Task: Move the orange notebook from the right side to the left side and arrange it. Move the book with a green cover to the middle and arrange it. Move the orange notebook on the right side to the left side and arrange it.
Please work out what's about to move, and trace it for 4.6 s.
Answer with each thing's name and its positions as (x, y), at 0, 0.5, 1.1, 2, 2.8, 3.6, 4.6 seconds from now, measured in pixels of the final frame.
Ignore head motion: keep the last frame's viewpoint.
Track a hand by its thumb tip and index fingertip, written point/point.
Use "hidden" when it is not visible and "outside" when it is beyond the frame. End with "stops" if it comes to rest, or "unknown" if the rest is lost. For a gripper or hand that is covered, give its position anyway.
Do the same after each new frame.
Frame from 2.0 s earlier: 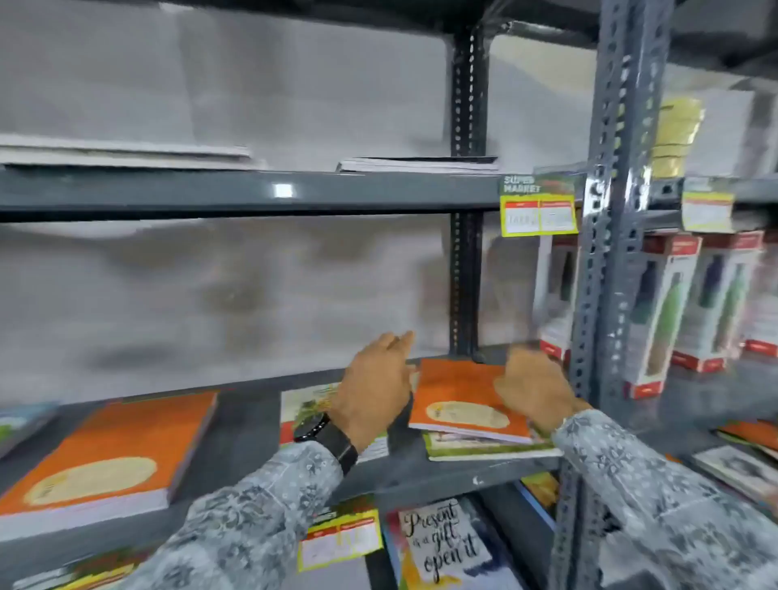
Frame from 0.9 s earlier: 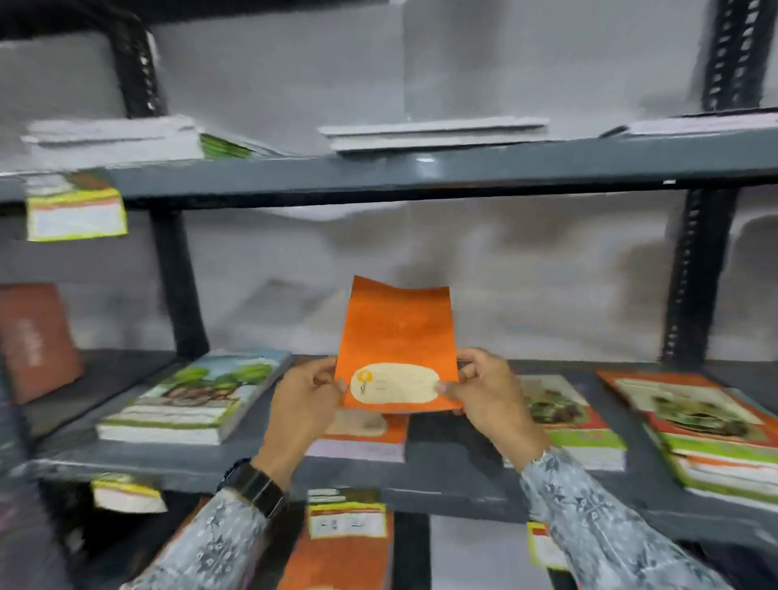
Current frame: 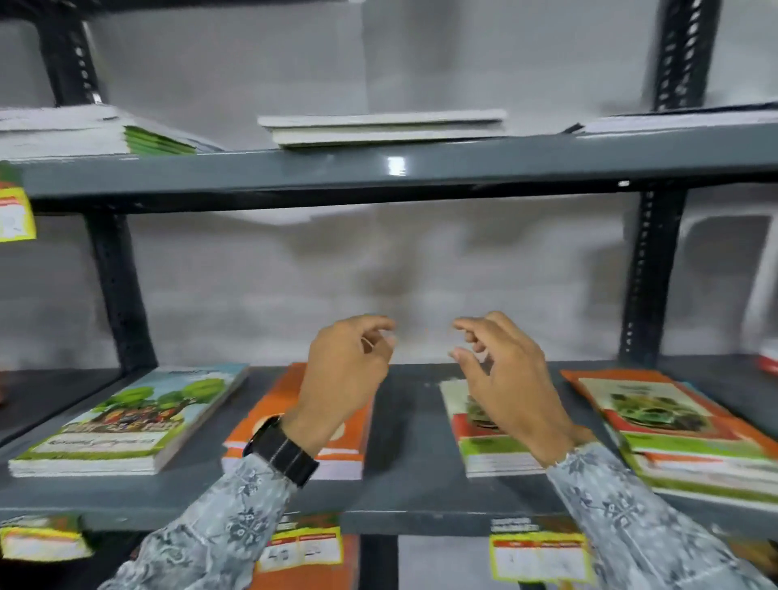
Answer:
green book with car cover: (650, 414) (647, 412) (600, 376) (512, 411) stops
orange notebook with oval label: (614, 380) (614, 380) (614, 380) (614, 380) (636, 411) (486, 322) (327, 414)
left hand: (391, 339)/(397, 326) (626, 398)/(606, 405) (570, 376)/(566, 379) (547, 382)/(539, 381) (654, 443)/(619, 432) (429, 369)/(436, 348) (264, 378)/(264, 361)
right hand: (455, 350)/(452, 325) (708, 412)/(711, 411) (654, 405)/(654, 403) (627, 395)/(624, 379) (728, 443)/(742, 440) (538, 373)/(539, 369) (360, 394)/(376, 378)

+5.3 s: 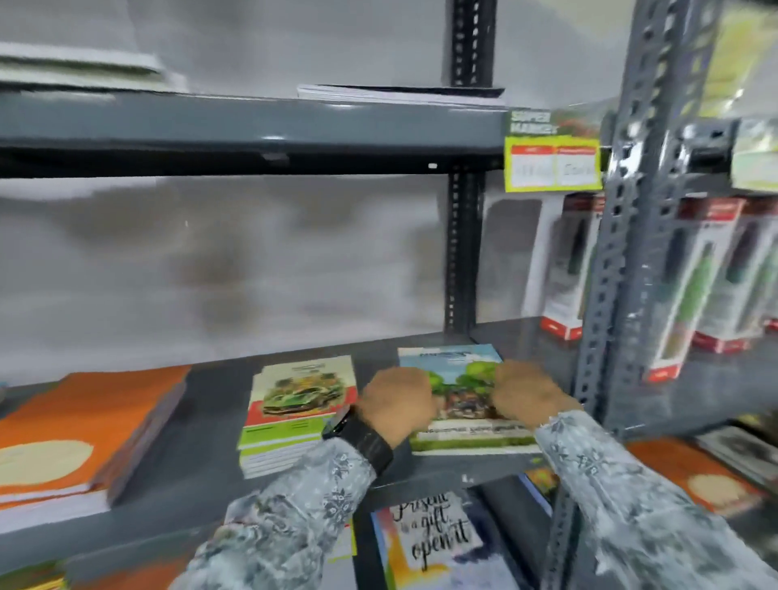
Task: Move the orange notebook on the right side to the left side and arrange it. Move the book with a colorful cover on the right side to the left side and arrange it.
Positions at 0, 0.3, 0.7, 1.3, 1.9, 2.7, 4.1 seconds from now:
colorful book with trees and children cover: (462, 395) (464, 395) (436, 373) outside outside outside outside
left hand: (435, 399)/(414, 410) (416, 406)/(408, 408) (388, 371)/(386, 370) outside outside outside outside
right hand: (504, 389)/(503, 390) (499, 391)/(501, 387) (486, 376)/(474, 372) (61, 370)/(77, 330) outside outside outside

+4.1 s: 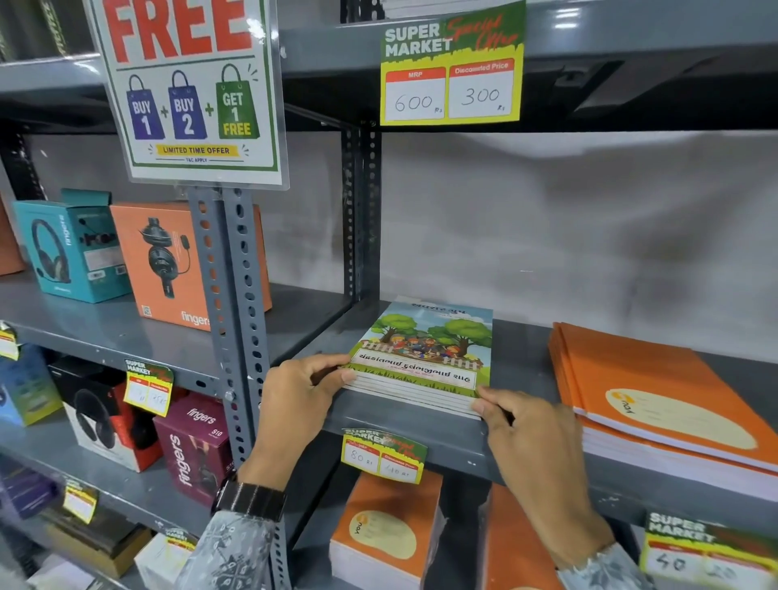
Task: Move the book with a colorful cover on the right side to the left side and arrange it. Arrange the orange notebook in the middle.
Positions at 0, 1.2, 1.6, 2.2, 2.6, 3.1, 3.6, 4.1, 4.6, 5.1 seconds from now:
orange notebook with oval label: (663, 395) (663, 395) (668, 385) (664, 383) (667, 382) (662, 382) (666, 382) (676, 389) stops
left hand: (348, 369)/(349, 355) (580, 400)/(568, 371) (611, 420)/(583, 377) (597, 413)/(578, 389) (592, 404)/(578, 387) (589, 402)/(575, 384) (587, 402)/(578, 385) (595, 415)/(589, 399) stops
right hand: (472, 405)/(477, 388) (753, 424)/(739, 401) (771, 462)/(756, 435) (771, 466)/(767, 441) (776, 459)/(769, 441) (776, 455)/(761, 435) (776, 453)/(770, 438) outside outside outside

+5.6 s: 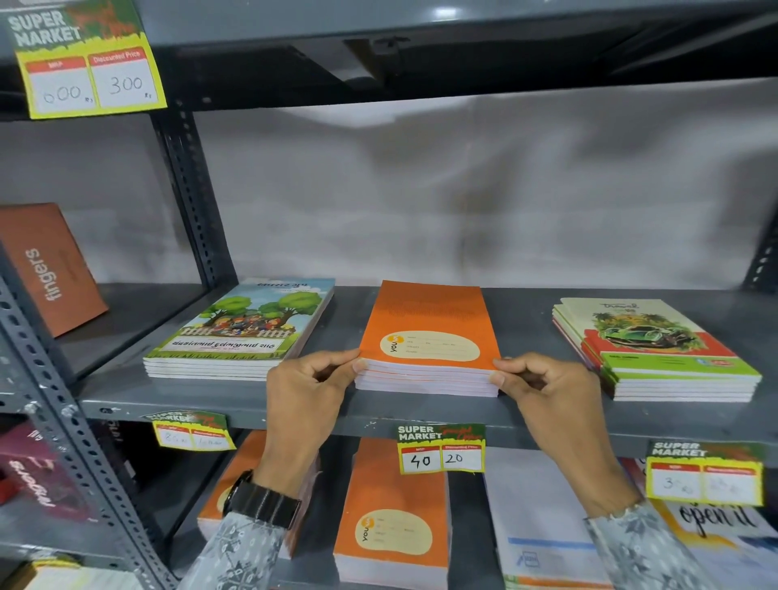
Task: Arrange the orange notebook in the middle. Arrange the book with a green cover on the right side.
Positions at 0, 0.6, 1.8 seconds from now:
green book with car cover: (650, 336) (650, 336) (666, 338)
orange notebook with oval label: (429, 325) (433, 326) (497, 330)
left hand: (360, 359)/(355, 347) (357, 360)/(354, 344) (636, 376)/(622, 357)
right hand: (494, 377)/(492, 366) (496, 385)/(496, 359) (762, 380)/(745, 360)

